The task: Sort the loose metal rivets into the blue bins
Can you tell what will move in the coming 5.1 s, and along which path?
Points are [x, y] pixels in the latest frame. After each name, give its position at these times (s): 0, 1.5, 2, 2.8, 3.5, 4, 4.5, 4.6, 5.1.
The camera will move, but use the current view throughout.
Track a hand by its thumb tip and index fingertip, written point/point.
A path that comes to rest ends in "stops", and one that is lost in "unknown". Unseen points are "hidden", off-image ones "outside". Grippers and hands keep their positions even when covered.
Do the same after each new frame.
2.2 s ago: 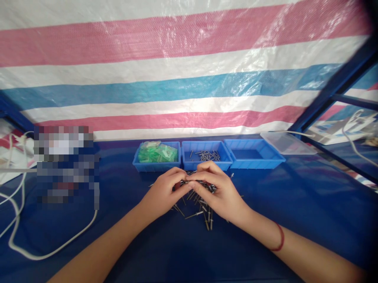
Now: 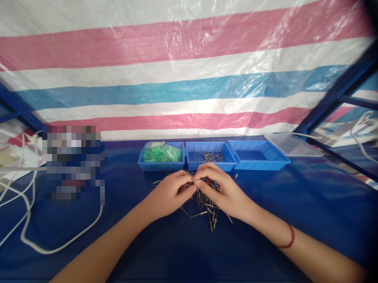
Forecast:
metal rivet: [193, 182] [212, 158] hidden hidden hidden hidden hidden hidden hidden
left hand: [196, 187]/[193, 195] [181, 182]/[183, 184] [182, 186]/[186, 188] [188, 185]/[192, 183] [198, 186]/[195, 190] [194, 180]/[193, 181] [188, 184]/[190, 179] [185, 184]/[189, 179] [182, 182]/[188, 180]
right hand: [199, 182]/[194, 184] [215, 162]/[212, 159] [194, 191]/[196, 193] [198, 181]/[194, 184] [200, 180]/[195, 180] [203, 179]/[197, 177] [202, 176]/[199, 174] [195, 187]/[193, 186] [193, 191]/[194, 191]

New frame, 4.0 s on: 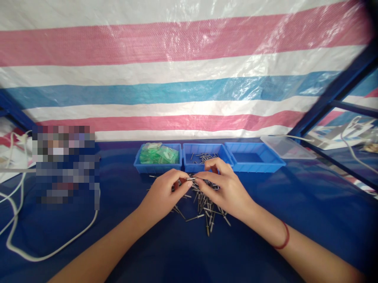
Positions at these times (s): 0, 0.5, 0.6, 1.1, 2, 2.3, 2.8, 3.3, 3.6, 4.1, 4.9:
metal rivet: hidden hidden hidden hidden [194, 181] [192, 182] [192, 178] [209, 162] hidden hidden hidden
left hand: [191, 183]/[190, 183] [185, 186]/[187, 182] [182, 186]/[186, 181] [179, 185]/[185, 182] [193, 185]/[195, 188] [194, 187]/[192, 191] [190, 182]/[187, 181] [183, 186]/[186, 180] [186, 194]/[191, 192] [174, 186]/[179, 187] [172, 184]/[178, 186]
right hand: [200, 181]/[194, 180] [199, 179]/[196, 176] [191, 189]/[189, 189] [190, 194]/[190, 193] [198, 181]/[196, 176] [197, 183]/[196, 186] [201, 179]/[196, 180] [213, 165]/[211, 168] [203, 189]/[203, 190] [192, 196]/[192, 195] [189, 195]/[184, 194]

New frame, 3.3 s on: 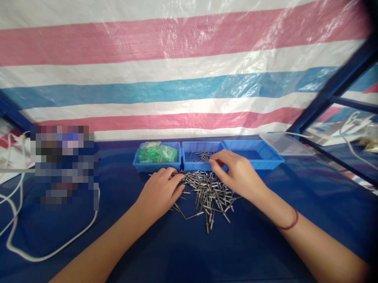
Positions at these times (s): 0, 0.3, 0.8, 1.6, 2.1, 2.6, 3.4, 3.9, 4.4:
metal rivet: hidden hidden hidden hidden hidden hidden [189, 180] [190, 178] [200, 163]
left hand: [183, 185]/[185, 178] [185, 192]/[190, 190] [173, 184]/[179, 185] [172, 182]/[177, 185] [175, 185]/[186, 185] [181, 190]/[182, 192] [188, 182]/[187, 187] [187, 180]/[184, 182] [179, 181]/[181, 180]
right hand: [212, 163]/[210, 166] [203, 187]/[203, 188] [191, 194]/[191, 193] [188, 193]/[184, 193] [187, 190]/[189, 192] [188, 189]/[189, 192] [193, 181]/[194, 182] [196, 178]/[193, 180] [204, 167]/[200, 165]

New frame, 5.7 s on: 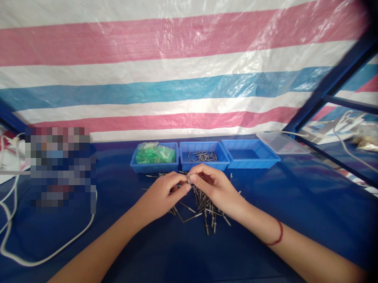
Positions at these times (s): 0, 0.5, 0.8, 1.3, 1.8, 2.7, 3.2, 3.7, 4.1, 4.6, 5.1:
metal rivet: [188, 180] [187, 179] [186, 177] [210, 154] hidden hidden hidden hidden hidden hidden hidden
metal rivet: hidden hidden hidden hidden hidden [188, 178] [189, 179] [189, 182] [209, 156] hidden hidden
left hand: [189, 186]/[189, 191] [189, 184]/[188, 189] [184, 181]/[183, 183] [180, 181]/[181, 180] [176, 190]/[179, 192] [181, 179]/[182, 169] [189, 183]/[187, 180] [187, 180]/[187, 177] [173, 176]/[179, 174] [154, 175]/[158, 173] [166, 178]/[166, 182]
right hand: [191, 177]/[189, 181] [191, 181]/[187, 183] [195, 180]/[190, 180] [212, 157]/[210, 158] [195, 183]/[188, 186] [192, 183]/[191, 183] [191, 182]/[190, 183] [193, 188]/[192, 185] [213, 158]/[209, 157] [200, 186]/[200, 185] [199, 189]/[198, 189]

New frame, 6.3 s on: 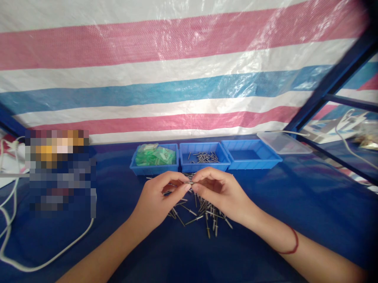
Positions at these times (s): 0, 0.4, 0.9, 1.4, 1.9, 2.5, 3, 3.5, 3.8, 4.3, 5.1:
metal rivet: hidden hidden hidden hidden hidden hidden [202, 175] [200, 180] [200, 183] [205, 163] hidden
left hand: [187, 186]/[189, 185] [188, 185]/[190, 184] [182, 188]/[187, 183] [162, 220]/[169, 192] [182, 218]/[183, 192] [182, 228]/[182, 195] [202, 181]/[203, 186] [198, 188]/[199, 188] [198, 190]/[198, 191] [177, 169]/[178, 160] [191, 215]/[186, 184]
right hand: [194, 187]/[194, 185] [196, 193]/[193, 187] [218, 156]/[213, 151] [231, 211]/[220, 207] [226, 206]/[227, 212] [228, 180]/[225, 184] [209, 176]/[205, 173] [205, 179]/[202, 178] [208, 182]/[204, 181] [211, 168]/[207, 169] [232, 195]/[234, 203]

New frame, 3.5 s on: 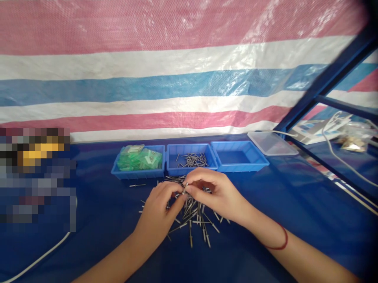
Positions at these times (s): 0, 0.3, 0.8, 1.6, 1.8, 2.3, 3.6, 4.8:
metal rivet: [184, 189] [184, 194] [190, 170] hidden hidden hidden hidden hidden
left hand: [183, 196]/[183, 196] [182, 200]/[181, 201] [158, 180]/[159, 170] [175, 222]/[171, 190] [189, 215]/[185, 188] [188, 215]/[185, 188] [187, 215]/[186, 189] [179, 199]/[182, 199]
right hand: [188, 190]/[185, 189] [191, 194]/[187, 192] [196, 177]/[192, 177] [217, 202]/[218, 210] [214, 198]/[217, 205] [216, 197]/[214, 206] [211, 187]/[209, 191] [181, 198]/[180, 199]

